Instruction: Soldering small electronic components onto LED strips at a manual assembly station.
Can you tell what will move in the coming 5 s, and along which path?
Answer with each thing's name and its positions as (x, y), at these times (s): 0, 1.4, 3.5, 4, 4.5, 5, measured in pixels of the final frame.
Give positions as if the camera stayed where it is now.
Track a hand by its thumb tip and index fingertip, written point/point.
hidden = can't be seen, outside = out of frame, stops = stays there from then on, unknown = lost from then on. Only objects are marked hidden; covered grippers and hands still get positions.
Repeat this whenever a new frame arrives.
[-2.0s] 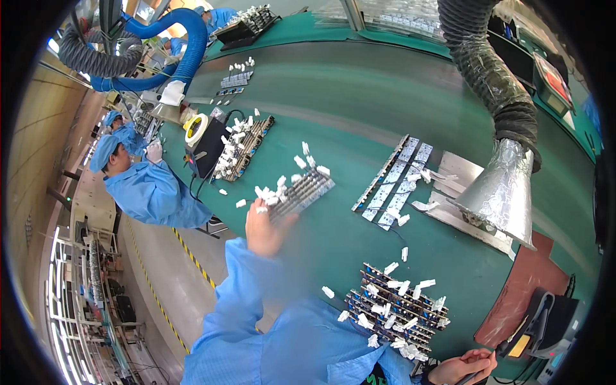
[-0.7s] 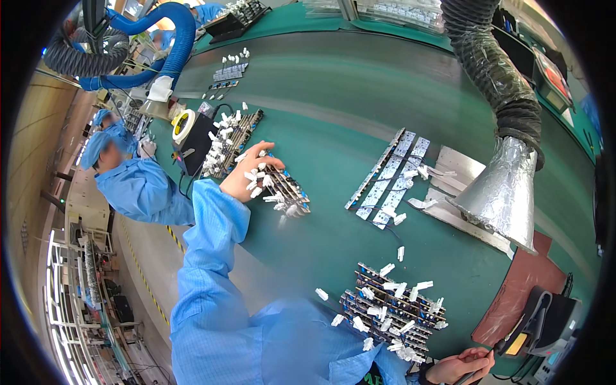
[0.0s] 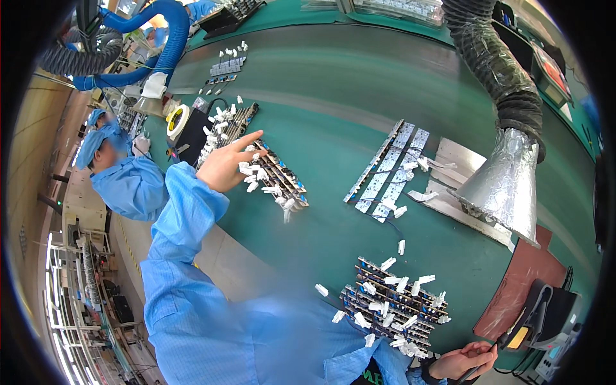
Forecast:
small bunch of LED strips with white connectors: (275, 176) (257, 145) (244, 144) stops
single LED strip with wires: hidden hidden (270, 159) (258, 146) (260, 153) (260, 153)
black soldering iron: (479, 364) (490, 352) (487, 358) (487, 357) (487, 358) (485, 352)
left hand: (250, 172)/(268, 155) (253, 178)/(234, 157) (254, 190)/(256, 175) (237, 174)/(234, 162) (232, 174)/(233, 165) (307, 256)/(312, 236)

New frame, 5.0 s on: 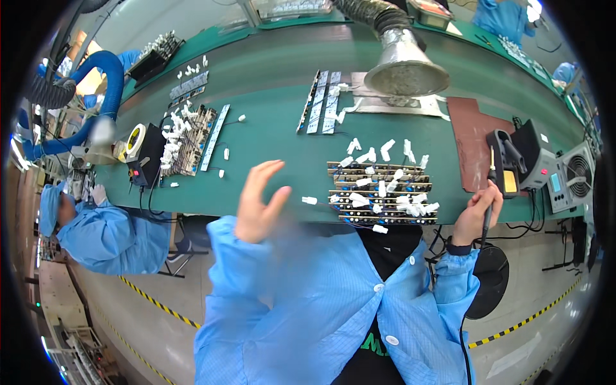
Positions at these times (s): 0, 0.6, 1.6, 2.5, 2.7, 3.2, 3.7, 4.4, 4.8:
large stack of LED strips with white connectors: (380, 193) (389, 199) (392, 209) (393, 205) (385, 208) stops
single LED strip with wires: hidden hidden (398, 169) (402, 148) (392, 141) (381, 151) (378, 151) (377, 141) (378, 134)
black soldering iron: (489, 200) (457, 190) (457, 182) (473, 186) (501, 199) (499, 167) (503, 173) (465, 132) (421, 135)
left hand: (282, 186)/(279, 164) (353, 197)/(352, 172) (354, 223)/(364, 181) (380, 194)/(387, 169) (362, 165)/(370, 155) (348, 160)/(356, 145) (347, 161)/(350, 147) (355, 152)/(354, 142) (359, 155)/(359, 133)
right hand: (492, 189)/(487, 181) (456, 199)/(457, 183) (451, 186)/(455, 171) (471, 200)/(477, 186) (510, 204)/(504, 193) (500, 147)/(492, 166) (508, 156)/(501, 169) (488, 117)/(473, 132) (436, 123)/(430, 136)

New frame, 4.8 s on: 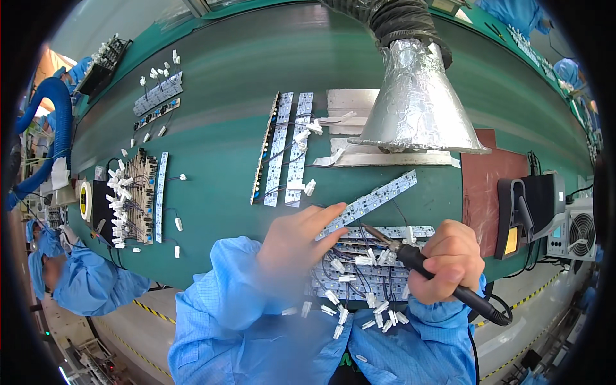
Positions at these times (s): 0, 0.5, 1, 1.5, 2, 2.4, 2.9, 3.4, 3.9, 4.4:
single LED strip with wires: (366, 204) (365, 205) (367, 205) (365, 203) (368, 199) stops
black soldering iron: (428, 268) (419, 260) (421, 260) (451, 244) (452, 227) (449, 225) (447, 222) (473, 203) stops
left hand: (338, 232)/(339, 205) (337, 233)/(339, 206) (338, 234)/(340, 209) (337, 233)/(337, 207) (335, 230)/(336, 205) (333, 232)/(337, 209) (333, 232)/(337, 209) (328, 231)/(329, 208) stops
right hand: (455, 266)/(440, 260) (433, 252)/(426, 251) (434, 248)/(426, 250) (475, 229)/(455, 238) (470, 207)/(455, 221) (462, 205)/(450, 217) (461, 201)/(449, 215) (488, 177)/(470, 188) (478, 175)/(460, 185) (479, 175)/(460, 186)

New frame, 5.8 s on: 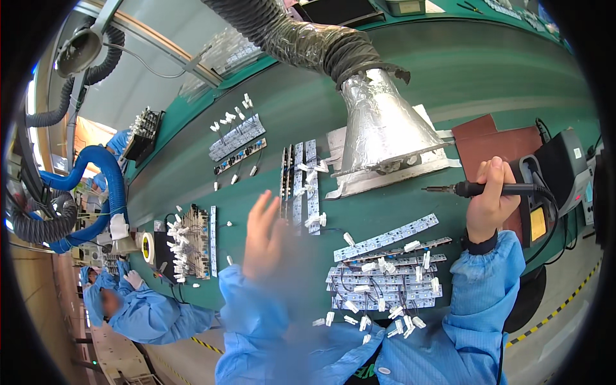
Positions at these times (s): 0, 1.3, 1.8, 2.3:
batch of several LED strips with wired plugs: (238, 141) (238, 141) (251, 127) (258, 121)
left hand: (279, 222)/(276, 199) (243, 167)/(234, 158) (241, 145)/(241, 143) (243, 131)/(238, 129)

